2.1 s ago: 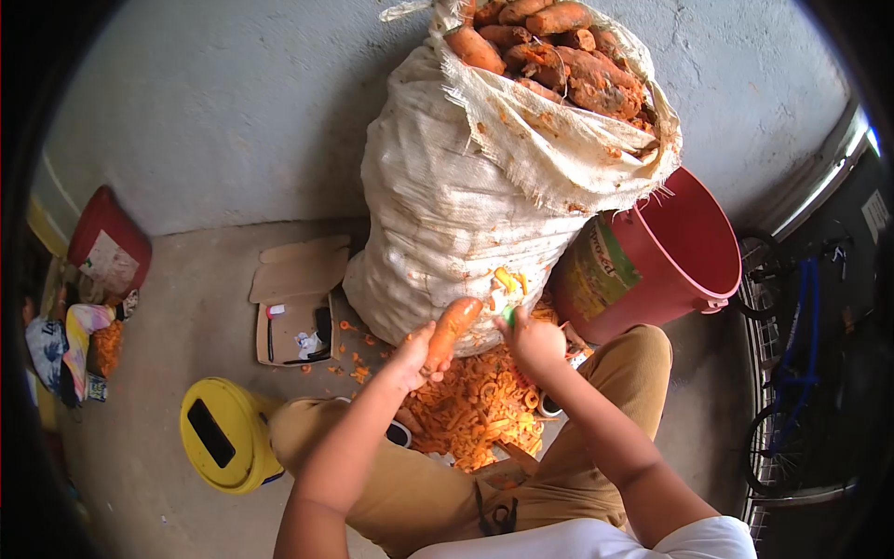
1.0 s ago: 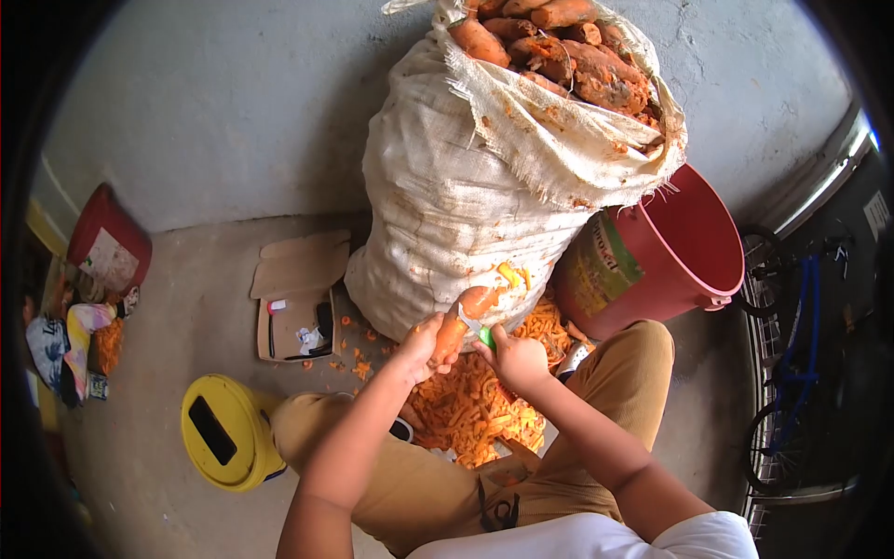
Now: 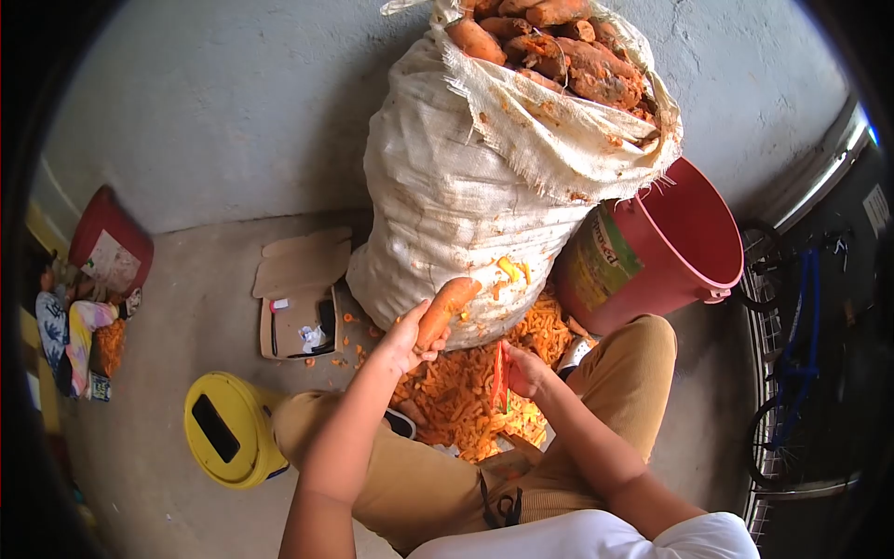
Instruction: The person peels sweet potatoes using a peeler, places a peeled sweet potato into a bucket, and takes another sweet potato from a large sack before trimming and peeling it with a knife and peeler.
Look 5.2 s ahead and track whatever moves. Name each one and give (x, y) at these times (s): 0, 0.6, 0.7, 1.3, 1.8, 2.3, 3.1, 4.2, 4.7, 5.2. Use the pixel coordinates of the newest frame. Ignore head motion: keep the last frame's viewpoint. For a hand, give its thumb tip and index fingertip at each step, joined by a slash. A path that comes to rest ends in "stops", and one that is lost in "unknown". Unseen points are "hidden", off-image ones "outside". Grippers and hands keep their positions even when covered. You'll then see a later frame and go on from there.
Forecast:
orange sweet potato: (444, 309) (471, 336) (474, 350) (492, 363) (480, 350) (487, 343) (500, 348) (493, 352) (488, 360) (501, 340)
orange plastic peeler: (501, 377) (508, 296) (500, 303) (523, 290) (506, 308) (565, 267) (594, 257) (516, 314) (512, 320) (550, 273)
left hand: (428, 300)/(447, 318) (458, 318)/(482, 337) (461, 324)/(488, 344) (473, 347)/(501, 368) (465, 337)/(492, 350) (467, 337)/(499, 355) (474, 344)/(509, 361) (474, 344)/(504, 362) (473, 345)/(499, 360) (479, 336)/(512, 357)
right hand: (509, 338)/(496, 348) (521, 270)/(526, 277) (510, 279)/(521, 287) (535, 266)/(541, 267) (515, 291)/(526, 290) (579, 249)/(580, 253) (618, 242)/(615, 249) (525, 297)/(538, 293) (519, 304)/(533, 297) (567, 254)/(566, 256)

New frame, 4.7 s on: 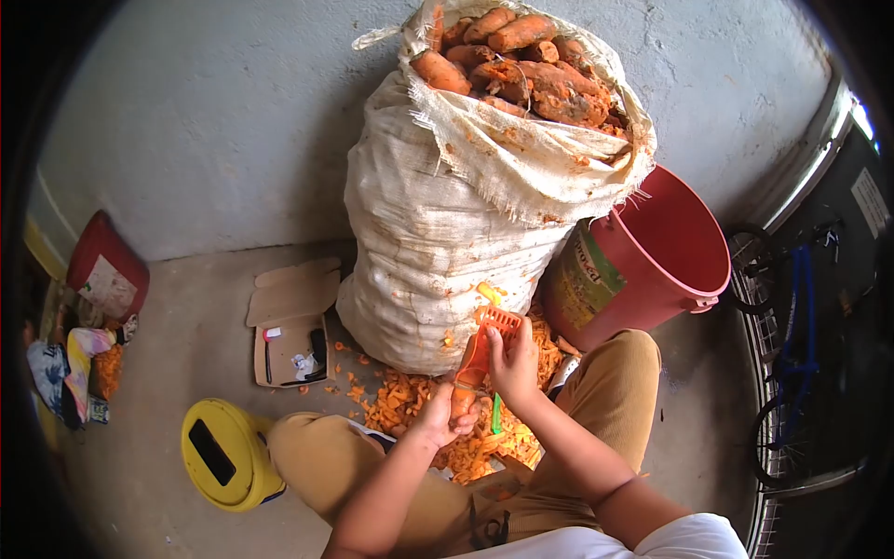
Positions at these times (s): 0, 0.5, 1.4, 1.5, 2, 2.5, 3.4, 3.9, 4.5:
orange sweet potato: (467, 384) (477, 365) (471, 379) (477, 379) (472, 381) (461, 367) (444, 358) (448, 361) (453, 368)
orange plastic peeler: (485, 345) (523, 297) (504, 321) (556, 289) (518, 314) (537, 304) (505, 316) (471, 333) (473, 335)
left hand: (452, 370)/(478, 384) (455, 362)/(489, 381) (450, 376)/(481, 394) (451, 378)/(482, 399) (451, 380)/(481, 399) (443, 361)/(460, 376) (423, 358)/(456, 369) (432, 360)/(461, 371) (435, 364)/(470, 375)
right hand: (492, 329)/(506, 321) (539, 277)/(539, 279) (516, 306)/(522, 307) (576, 276)/(578, 275) (532, 300)/(539, 300) (537, 299)/(548, 290) (522, 300)/(522, 301) (485, 314)/(487, 315) (481, 310)/(485, 309)

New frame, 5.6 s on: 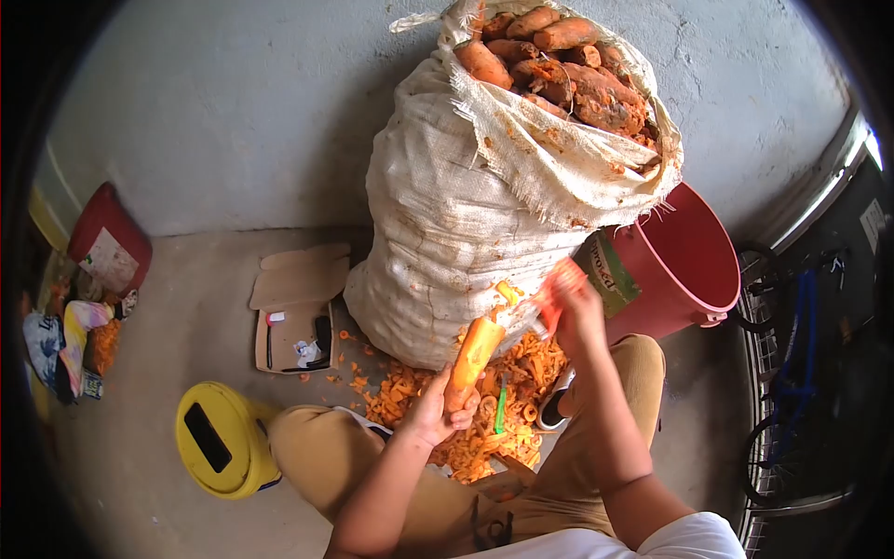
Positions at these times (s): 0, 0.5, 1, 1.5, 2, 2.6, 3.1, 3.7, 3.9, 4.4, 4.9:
orange sweet potato: (472, 361) (470, 362) (474, 364) (486, 370) (479, 377) (484, 377) (487, 366) (483, 368) (480, 379) (481, 381) (487, 369)
orange plastic peeler: (553, 295) (499, 341) (592, 291) (589, 289) (515, 333) (649, 277) (528, 332) (591, 289) (499, 347) (513, 344) (550, 317)
left hand: (447, 363)/(485, 375) (449, 361)/(480, 376) (451, 366)/(486, 378) (459, 371)/(495, 387) (460, 369)/(491, 383) (458, 374)/(490, 393) (485, 381)/(491, 379) (490, 406)/(487, 381) (495, 404)/(493, 376) (493, 399)/(490, 374) (489, 398)/(474, 375)
right hand: (562, 274)/(556, 273) (500, 332)/(513, 323) (595, 281)/(606, 273) (589, 280)/(601, 274) (515, 328)/(531, 314) (664, 267)/(667, 268) (533, 320)/(545, 306) (595, 277)/(603, 277) (498, 343)/(517, 327) (516, 335)/(534, 324) (549, 309)/(560, 298)

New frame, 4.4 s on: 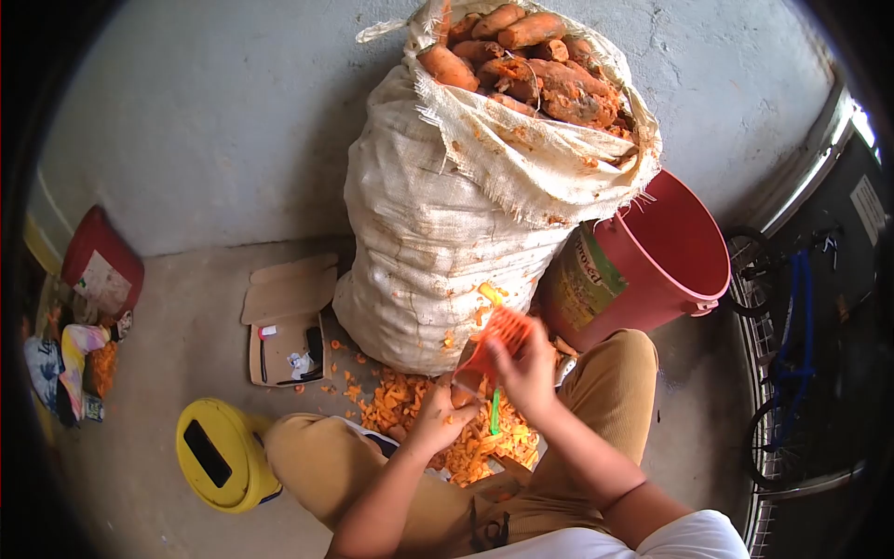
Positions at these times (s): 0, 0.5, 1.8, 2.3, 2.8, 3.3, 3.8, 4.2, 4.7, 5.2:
orange plastic peeler: (492, 347) (528, 317) (566, 302) (541, 310) (544, 306) (563, 300) (568, 294) (575, 294) (584, 291) (581, 288)
left hand: (478, 402)/(474, 377) (474, 401)/(457, 379) (469, 410)/(464, 390) (457, 407)/(444, 386) (458, 410)/(448, 390) (460, 406)/(447, 392) (466, 406)/(446, 391) (479, 407)/(459, 392) (474, 411)/(459, 395) (472, 409)/(456, 395)
right hand: (493, 337)/(512, 325) (526, 309)/(538, 297) (564, 292)/(573, 293) (541, 302)/(553, 301) (545, 298)/(557, 292) (566, 289)/(573, 289) (576, 280)/(581, 280) (583, 282)/(588, 280) (595, 276)/(601, 277) (587, 272)/(592, 273)

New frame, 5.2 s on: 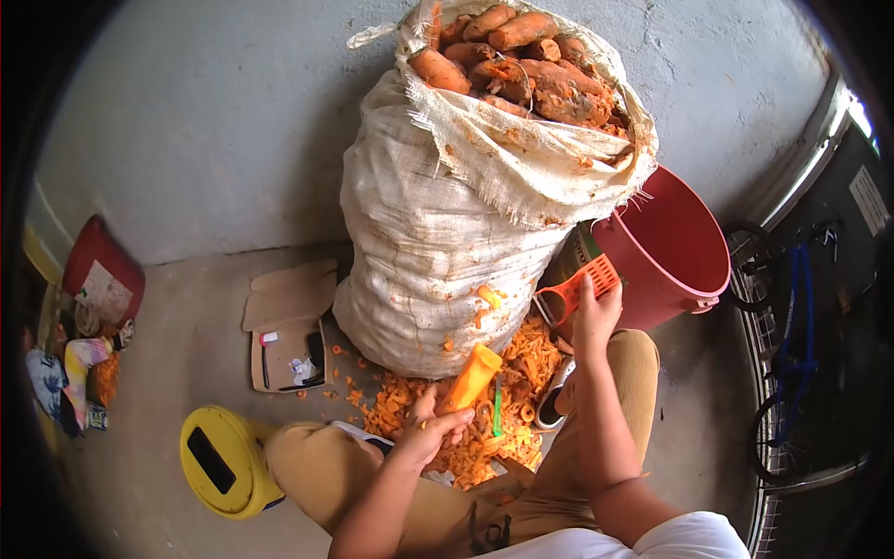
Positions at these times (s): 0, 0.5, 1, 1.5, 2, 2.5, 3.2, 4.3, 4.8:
orange sweet potato: (471, 382) (472, 385) (473, 386) (437, 388) (449, 372) (469, 387) (466, 388) (487, 373) (485, 376)
orange plastic peeler: (578, 289) (583, 293) (529, 355) (483, 405) (505, 355) (502, 333) (499, 336) (551, 295) (576, 296)
left hand: (471, 413)/(455, 400) (471, 413)/(459, 399) (468, 406)/(460, 386) (424, 359)/(435, 352) (453, 388)/(458, 374) (482, 416)/(477, 396) (481, 411)/(476, 397) (479, 406)/(467, 395) (461, 414)/(462, 391)
right hand: (584, 273)/(590, 274) (591, 279)/(597, 281) (526, 333)/(514, 330) (470, 383)/(460, 376) (506, 337)/(508, 330) (501, 329)/(514, 310) (500, 330)/(513, 312) (551, 289)/(565, 282) (580, 287)/(593, 284)

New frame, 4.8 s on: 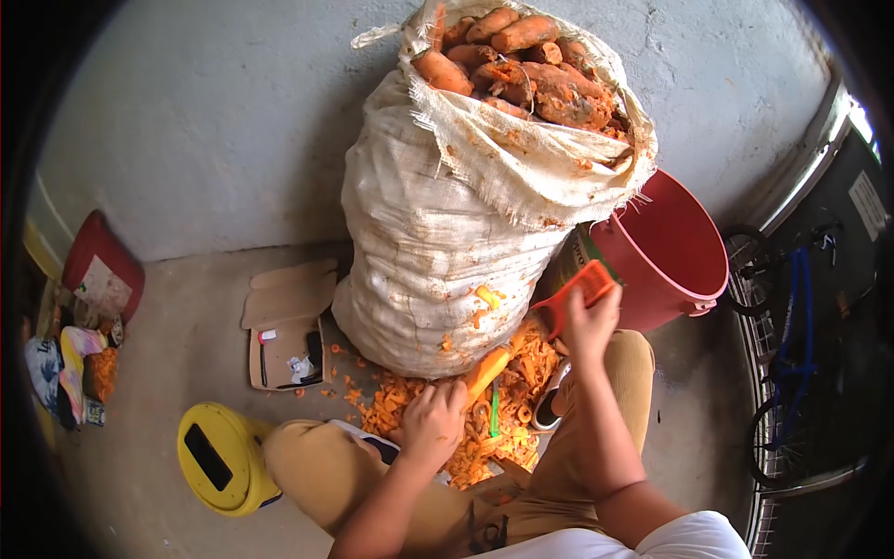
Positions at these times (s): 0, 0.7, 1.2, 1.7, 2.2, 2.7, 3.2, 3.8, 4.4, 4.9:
orange sweet potato: (483, 375) (477, 384) (476, 383) (500, 398) (479, 384) (478, 381) (473, 398) (478, 404) (479, 412) (471, 420)
orange plastic peeler: (574, 296) (540, 311) (584, 293) (526, 338) (511, 348) (544, 304) (523, 315) (570, 287) (571, 284) (493, 355)
left hand: (459, 413)/(460, 389) (478, 414)/(467, 403) (480, 422)/(471, 396) (493, 422)/(482, 387) (486, 398)/(477, 384) (487, 411)/(478, 381) (480, 420)/(487, 395) (476, 433)/(497, 406) (473, 428)/(496, 403) (497, 417)/(489, 411)
right hand: (578, 287)/(591, 285) (540, 305)/(549, 289) (581, 284)/(585, 279) (528, 323)/(519, 326) (518, 328)/(509, 331) (548, 301)/(560, 291) (531, 308)/(540, 295) (574, 280)/(582, 274) (577, 276)/(582, 269) (496, 342)/(504, 330)

